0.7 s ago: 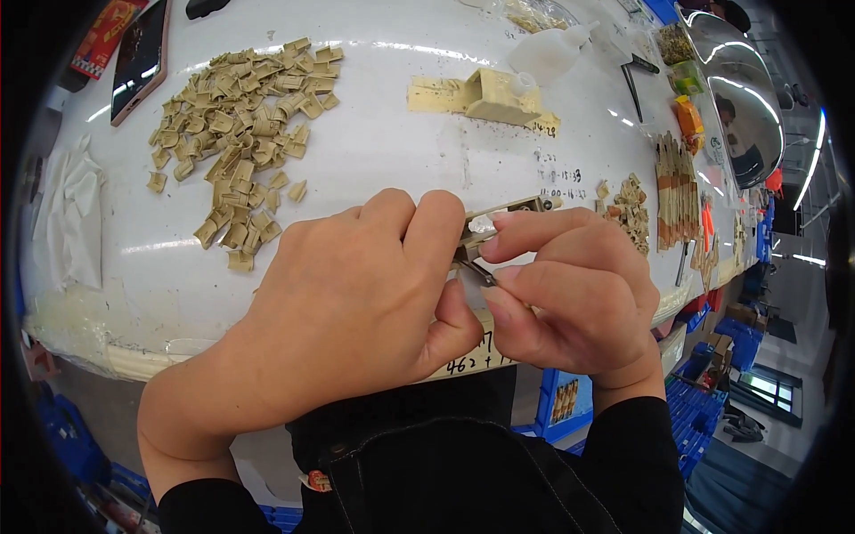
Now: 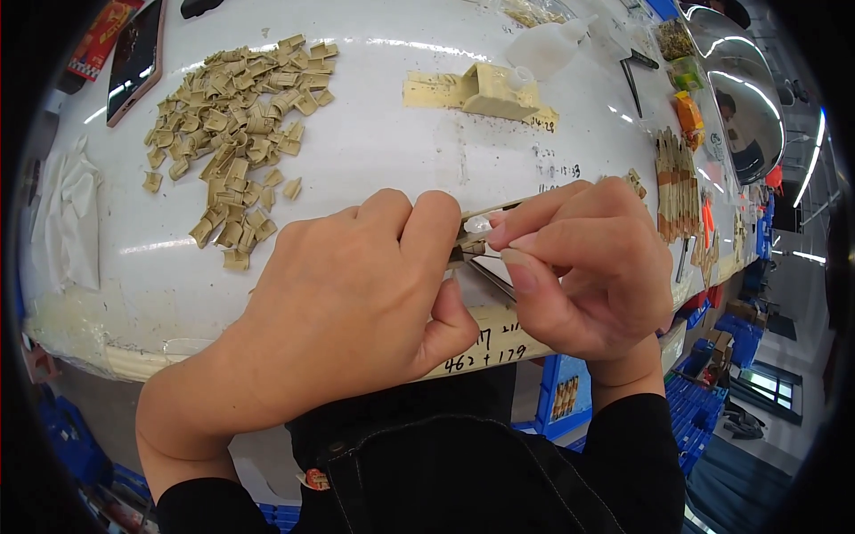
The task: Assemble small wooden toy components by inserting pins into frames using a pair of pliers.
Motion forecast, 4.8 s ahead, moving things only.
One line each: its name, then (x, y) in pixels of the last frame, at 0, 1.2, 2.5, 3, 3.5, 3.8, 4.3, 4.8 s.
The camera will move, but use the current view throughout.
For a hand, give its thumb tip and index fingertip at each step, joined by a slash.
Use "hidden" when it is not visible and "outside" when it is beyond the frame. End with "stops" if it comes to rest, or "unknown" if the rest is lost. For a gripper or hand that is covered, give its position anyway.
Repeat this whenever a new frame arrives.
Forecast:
tan elongated toy frame: (474, 232) (473, 232) hidden hidden (471, 237) (468, 216) (462, 185) (447, 146)
thin metal needle pin: (500, 258) (518, 248) (520, 250) (515, 250) (552, 248) (578, 88) hidden hidden
right hand: (504, 262)/(524, 258) (541, 250)/(561, 243) (540, 250)/(563, 249) (529, 253)/(547, 249) (613, 239)/(621, 240) (617, 99)/(617, 91) (556, 84)/(555, 61) (585, 136)/(577, 104)

